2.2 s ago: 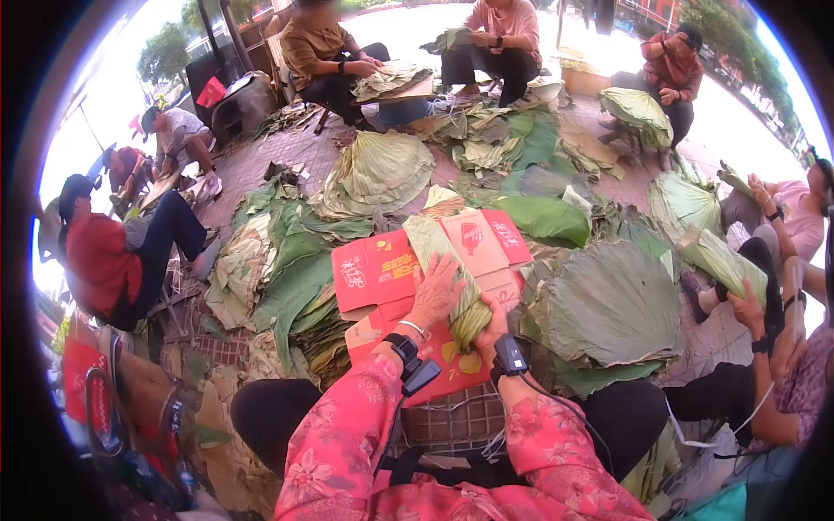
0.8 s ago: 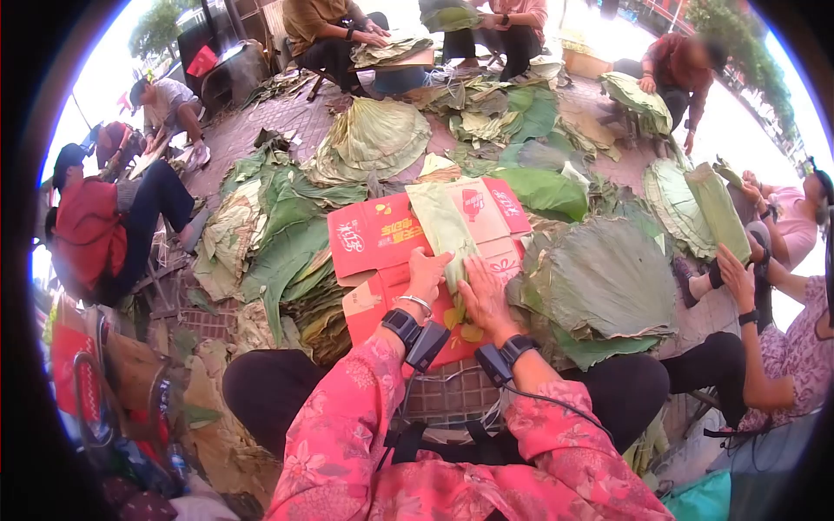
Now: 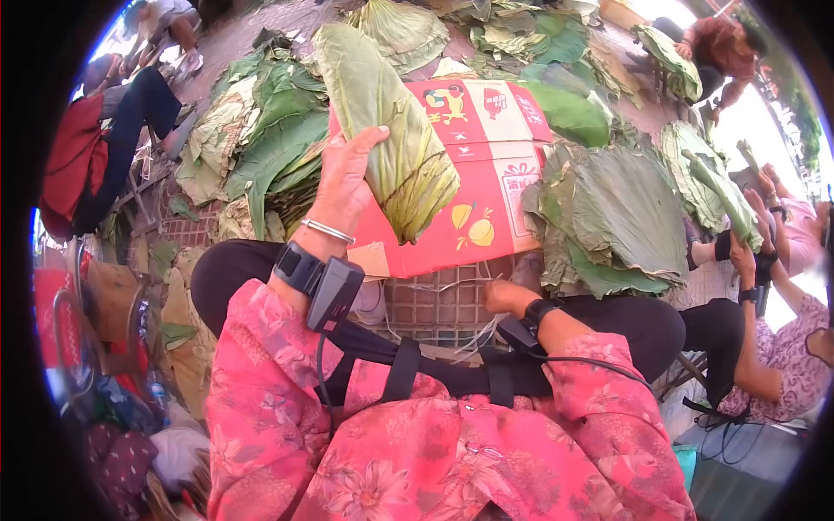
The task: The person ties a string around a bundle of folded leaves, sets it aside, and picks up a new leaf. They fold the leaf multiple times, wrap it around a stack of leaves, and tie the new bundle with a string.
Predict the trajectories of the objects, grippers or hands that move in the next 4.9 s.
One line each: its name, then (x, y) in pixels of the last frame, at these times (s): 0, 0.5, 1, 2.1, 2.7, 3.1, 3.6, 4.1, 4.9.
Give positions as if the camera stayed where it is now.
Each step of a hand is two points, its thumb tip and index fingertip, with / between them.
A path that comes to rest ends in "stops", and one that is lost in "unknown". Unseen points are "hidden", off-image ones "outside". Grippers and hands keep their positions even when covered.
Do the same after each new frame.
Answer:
folded pale green leaf bundle: (387, 133) (405, 151) (404, 150) (442, 169) (422, 170) (433, 166) (426, 170) (425, 161) (429, 160)
white string: hidden hidden (450, 293) (493, 151) (436, 177) (458, 195) (454, 195) (454, 169) (426, 174)
left hand: (384, 129)/(381, 117) (399, 149)/(397, 137) (394, 145)/(402, 132) (432, 179)/(437, 161) (407, 174)/(393, 168) (416, 174)/(416, 168) (386, 161)/(384, 154) (443, 178)/(450, 173) (448, 177)/(451, 173)
right hand: (486, 301)/(484, 300) (491, 278)/(491, 273) (464, 292)/(461, 289) (481, 170)/(473, 163) (425, 174)/(425, 165) (431, 185)/(442, 170) (428, 186)/(437, 172) (430, 185)/(437, 175) (433, 171)/(426, 157)

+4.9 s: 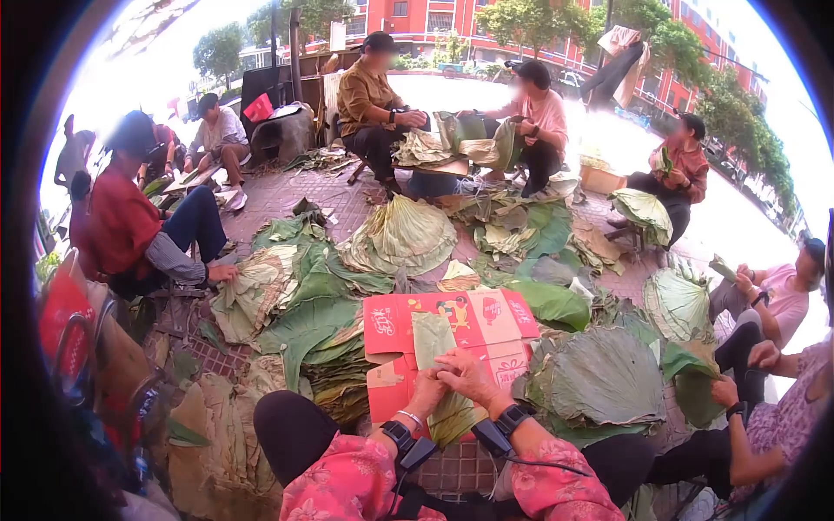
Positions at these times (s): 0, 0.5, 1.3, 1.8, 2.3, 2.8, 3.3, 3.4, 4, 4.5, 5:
folded pale green leaf bundle: (440, 362) (443, 367) (443, 372) (448, 381) (450, 375) (449, 378) (448, 374) (448, 374) (453, 384) stops
white string: (438, 373) (434, 362) (457, 379) (454, 380) (441, 371) (473, 395) (471, 400) (471, 401) (467, 384) (475, 375) (473, 382)
left hand: (454, 374)/(456, 371) (455, 372)/(456, 377) (456, 377)/(457, 380) (457, 377)/(457, 384) (449, 374)/(451, 379) (467, 396)/(468, 391) (465, 400)/(471, 395) (463, 401)/(469, 396) (452, 387)/(447, 389) (472, 382)/(472, 382) (468, 380)/(467, 378)
right hand: (444, 371)/(439, 361) (461, 387)/(465, 385) (461, 386)/(460, 380) (469, 385)/(472, 388) (463, 400)/(462, 394) (469, 386)/(462, 374) (463, 384)/(460, 380) (464, 385)/(463, 384) (480, 374)/(481, 379) (481, 376)/(482, 378) (480, 388)/(481, 385)

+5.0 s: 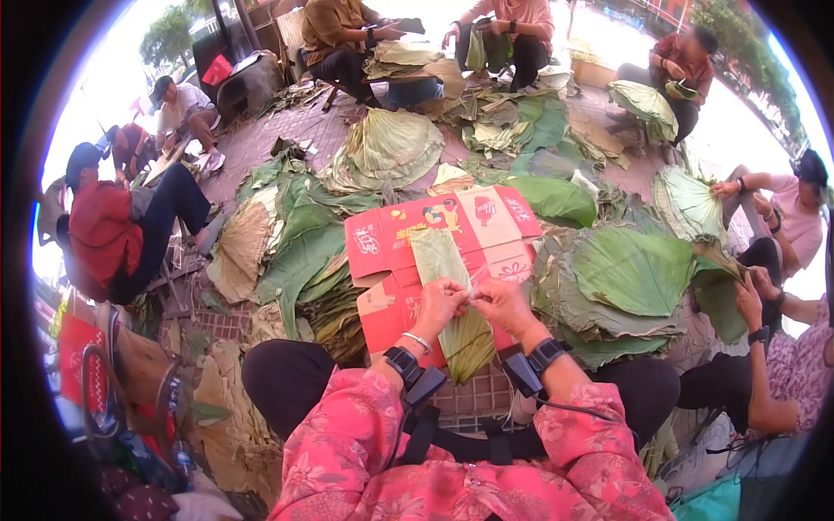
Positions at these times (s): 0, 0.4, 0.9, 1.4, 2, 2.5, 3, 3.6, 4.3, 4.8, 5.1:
folded pale green leaf bundle: (451, 293) (454, 293) (454, 295) (455, 299) (456, 290) (454, 295) (455, 297) (444, 277) (430, 277) stops
white string: (469, 294) (465, 295) (474, 297) (469, 301) (461, 295) (456, 297) (460, 301) (447, 279) (446, 259) (437, 270) (429, 260)
left hand: (464, 293)/(464, 290) (470, 299)/(472, 303) (470, 296)/(472, 298) (469, 305)/(465, 299) (464, 297)/(464, 288) (463, 296)/(460, 292) (459, 304)/(453, 301) (431, 283)/(422, 267) (447, 253)/(435, 231) (441, 258)/(431, 234) (439, 256)/(428, 233)
right hand: (476, 301)/(477, 298) (469, 294)/(470, 289) (481, 297)/(482, 293) (477, 301)/(475, 296) (473, 302)/(475, 299) (471, 294)/(467, 296) (474, 297)/(475, 295) (471, 265)/(473, 258) (425, 308)/(443, 268) (421, 316)/(439, 273) (423, 319)/(437, 275)

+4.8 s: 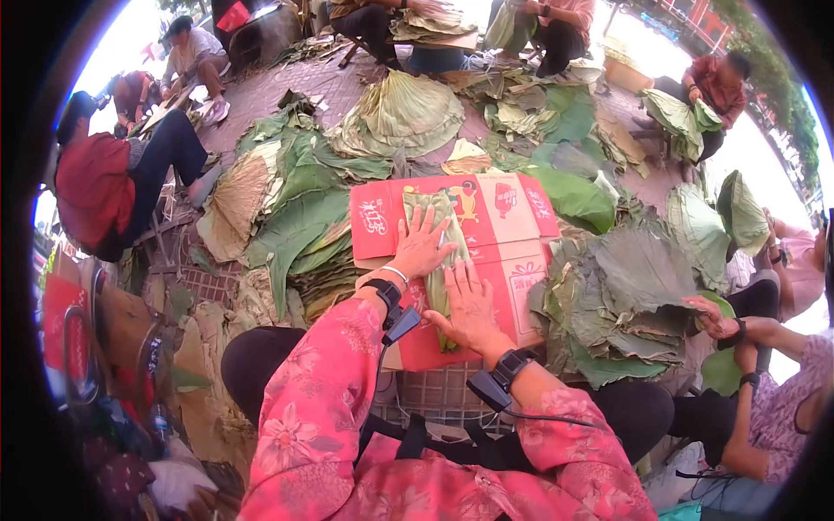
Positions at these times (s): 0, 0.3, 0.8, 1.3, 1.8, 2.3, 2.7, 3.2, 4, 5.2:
folded pale green leaf bundle: (442, 267) (440, 268) (457, 266) (715, 408) (628, 455) (639, 457) (639, 457) hidden hidden hidden
white string: (450, 260) (443, 248) (452, 266) (731, 388) hidden hidden hidden hidden hidden hidden
white string: hidden hidden hidden hidden hidden hidden (729, 390) (526, 296) (512, 252) (521, 285)
green lotus leaf: hidden hidden hidden hidden hidden hidden (655, 287) (655, 287) (655, 287) (516, 148)
left hand: (454, 247)/(446, 218) (454, 245)/(444, 216) (429, 267)/(414, 243) (416, 260)/(403, 240) (417, 269)/(406, 247) (415, 271)/(407, 251) (424, 269)/(415, 249) (469, 297)/(467, 268) (455, 310)/(460, 282) (448, 271)/(443, 256)
right hand: (428, 310)/(452, 265) (428, 313)/(450, 267) (440, 326)/(458, 271) (709, 468)/(718, 410) (605, 490)/(618, 482) (602, 432)/(604, 429) (729, 410)/(718, 409) (576, 279)/(579, 272) (480, 293)/(480, 277) (568, 228)/(567, 217)

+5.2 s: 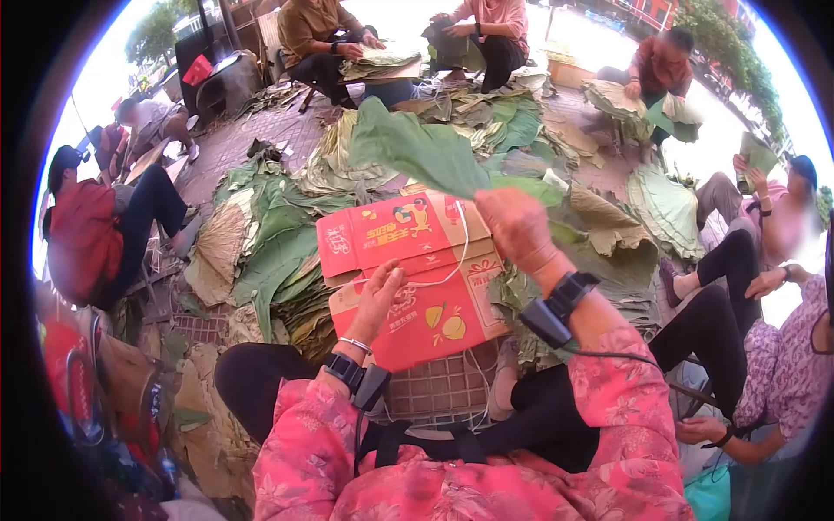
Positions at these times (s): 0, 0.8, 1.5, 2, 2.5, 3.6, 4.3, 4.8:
green lotus leaf: (420, 150) (409, 260) (422, 251) (429, 255) (431, 255) (485, 292) stops
gray-brown dried lotus leaf: (602, 260) (602, 260) (602, 260) (602, 260) (582, 240) (406, 255) (395, 259) (405, 257)
left hand: (400, 272)/(398, 263) (335, 290)/(330, 290) (416, 298)/(399, 265) (415, 297)/(399, 265) (414, 298)/(398, 266) (345, 268)/(344, 261) (330, 276)/(328, 273) (323, 292)/(317, 291)
right hand: (490, 210)/(484, 200) (453, 280)/(457, 256) (449, 274)/(459, 247) (616, 257)/(614, 249) (639, 281)/(637, 277) (425, 327)/(424, 314) (442, 299)/(444, 274) (456, 291)/(467, 267)

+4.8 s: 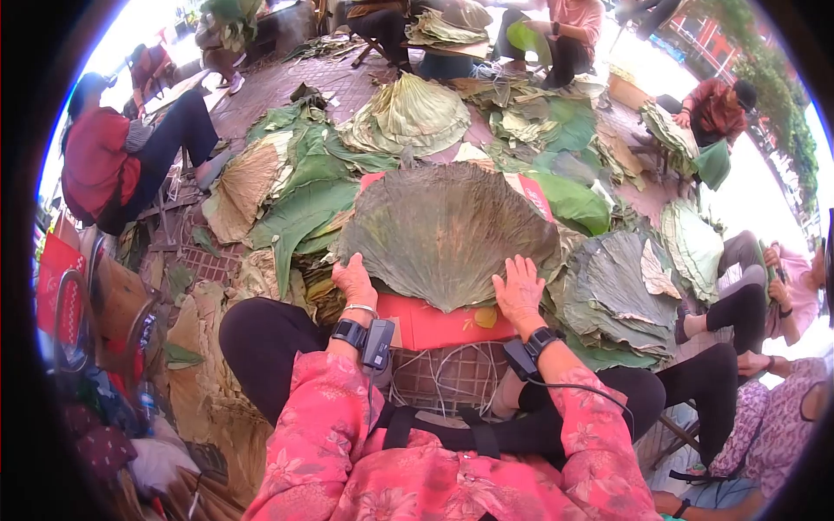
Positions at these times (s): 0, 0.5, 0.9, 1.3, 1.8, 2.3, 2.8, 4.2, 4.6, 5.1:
gray-brown dried lotus leaf: (450, 234) (455, 234) (458, 237) (462, 237) (467, 238) (459, 238) (447, 303) stops
gray dried lotus leaf: (622, 280) (622, 280) (622, 280) (622, 280) (623, 275) (619, 215) (457, 232) (462, 229) (452, 234) (452, 238)
left hand: (357, 252)/(349, 250) (457, 267)/(441, 228) (461, 292)/(450, 250) unknown
right hand: (495, 280)/(511, 259) (492, 256)/(511, 229) (497, 259)/(517, 237) (612, 289)/(608, 262) (632, 315)/(631, 305) (633, 194)/(630, 190) (420, 283)/(420, 273) (499, 223)/(499, 224) (543, 239)/(539, 248) (540, 244)/(563, 230)

